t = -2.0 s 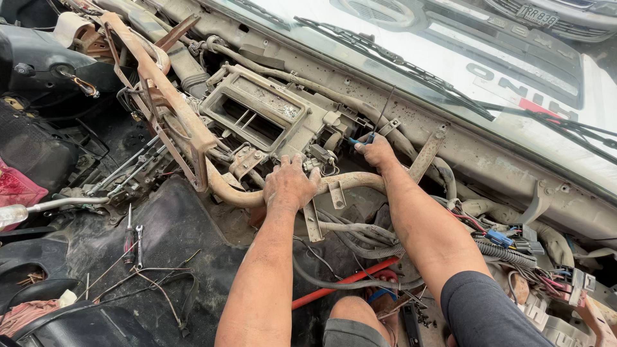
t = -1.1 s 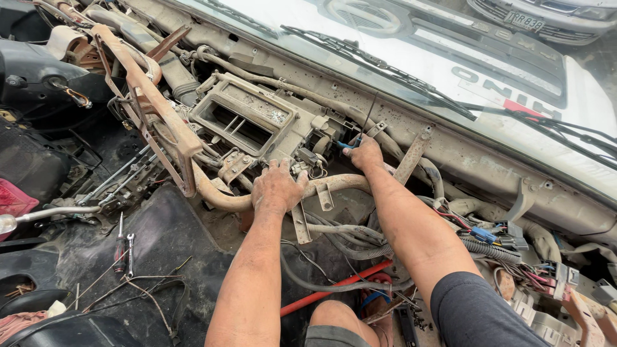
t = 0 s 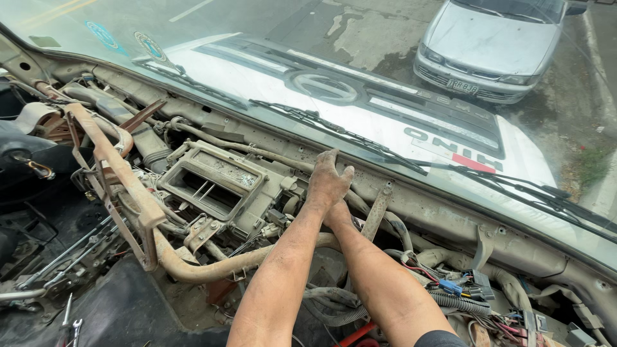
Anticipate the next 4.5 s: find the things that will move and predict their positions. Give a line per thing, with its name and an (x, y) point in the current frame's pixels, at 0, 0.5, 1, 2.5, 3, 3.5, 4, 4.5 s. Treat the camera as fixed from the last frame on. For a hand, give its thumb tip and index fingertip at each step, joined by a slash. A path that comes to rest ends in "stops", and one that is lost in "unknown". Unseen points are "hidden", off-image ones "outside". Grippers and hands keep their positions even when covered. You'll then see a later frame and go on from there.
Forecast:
blue-handled tool with thin metal rod: hidden hidden hidden (328, 169) (317, 192) stops
left hand: (351, 168)/(335, 148) (350, 153)/(347, 146) (347, 157)/(346, 152) (331, 171)/(318, 154) (293, 194)/(283, 185) stops

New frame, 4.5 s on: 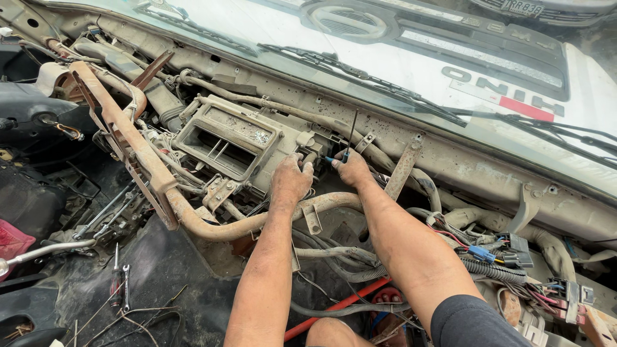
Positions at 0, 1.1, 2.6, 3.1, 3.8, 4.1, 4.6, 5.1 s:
left hand: (309, 165)/(299, 156) (368, 136)/(363, 138) (298, 167)/(289, 164) (305, 176)/(297, 173) (305, 177)/(297, 174) (306, 178)/(297, 176) (307, 177)/(297, 173) (364, 111)/(364, 116)
right hand: (333, 162)/(340, 158) (340, 153)/(344, 143) (341, 183)/(329, 161) (332, 172)/(339, 161) (330, 164)/(336, 159) (332, 161)/(338, 156) stops

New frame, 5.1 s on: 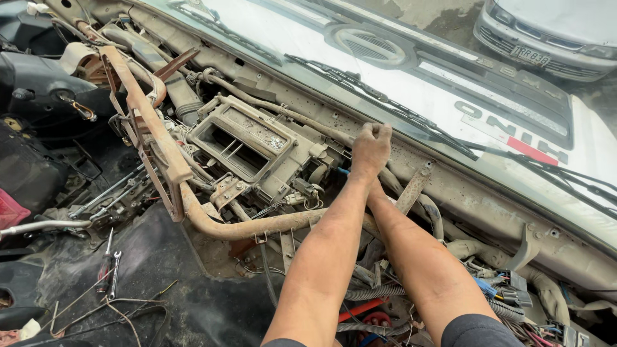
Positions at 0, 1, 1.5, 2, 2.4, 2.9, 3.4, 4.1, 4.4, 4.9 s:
blue-handled tool with thin metal rod: (345, 172) (341, 170) (359, 179) (352, 174) (338, 171) (339, 174) (337, 167) (344, 172) stops
left hand: (386, 125)/(383, 130) (363, 170)/(363, 178) (357, 147)/(362, 170) (346, 174)/(327, 157) (336, 188)/(312, 166) (302, 195)/(282, 180) (308, 192)/(286, 179) stops
right hand: (344, 173)/(346, 164) (355, 181)/(354, 180) (355, 164)/(346, 164) (346, 170)/(340, 172) (344, 172)/(340, 172) (342, 170)/(343, 175) (336, 162)/(347, 168) (351, 180)/(349, 168) (340, 181)/(348, 170) (343, 174)/(348, 175)

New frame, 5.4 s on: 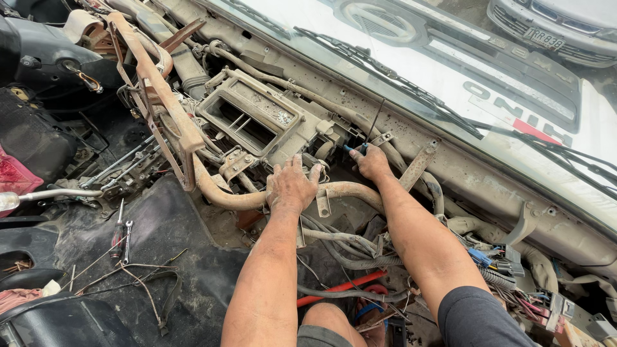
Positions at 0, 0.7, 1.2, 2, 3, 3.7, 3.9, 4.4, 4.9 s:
right hand: (352, 152)/(355, 154) (351, 159)/(351, 152) (354, 162)/(367, 159) (364, 166)/(365, 160) (354, 149)/(355, 157) (356, 159)/(354, 149) (349, 156)/(352, 161) (347, 158)/(355, 163) (351, 163)/(356, 159)

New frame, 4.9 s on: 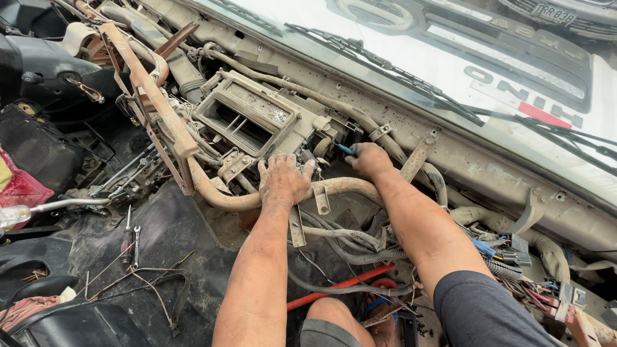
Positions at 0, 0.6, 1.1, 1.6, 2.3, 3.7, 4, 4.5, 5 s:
blue-handled tool with thin metal rod: (348, 150) (347, 153) (346, 152) (345, 149) (345, 156) (365, 156) stops
right hand: (348, 160)/(353, 156) (347, 161)/(352, 154) (348, 154)/(349, 157) (346, 153)/(347, 157) (342, 164)/(347, 155) (385, 165)/(385, 161) stops

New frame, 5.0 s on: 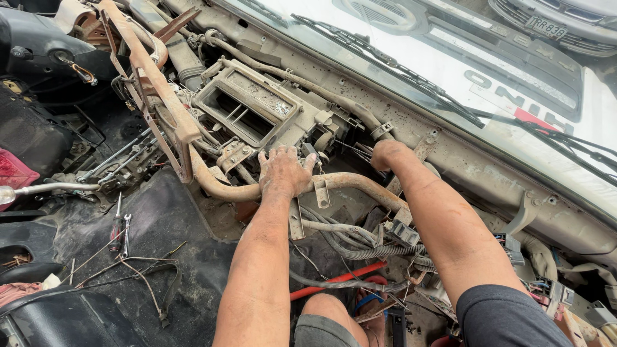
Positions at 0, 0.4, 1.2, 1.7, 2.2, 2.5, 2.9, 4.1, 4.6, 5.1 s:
right hand: (384, 162)/(384, 163) (387, 162)/(386, 164) (386, 167)/(387, 160) (381, 168)/(382, 167) (375, 163)/(375, 166) (379, 179)/(381, 174) (372, 177)/(379, 172) (383, 176)/(376, 168) (374, 166)/(374, 166) (366, 180)/(373, 174)

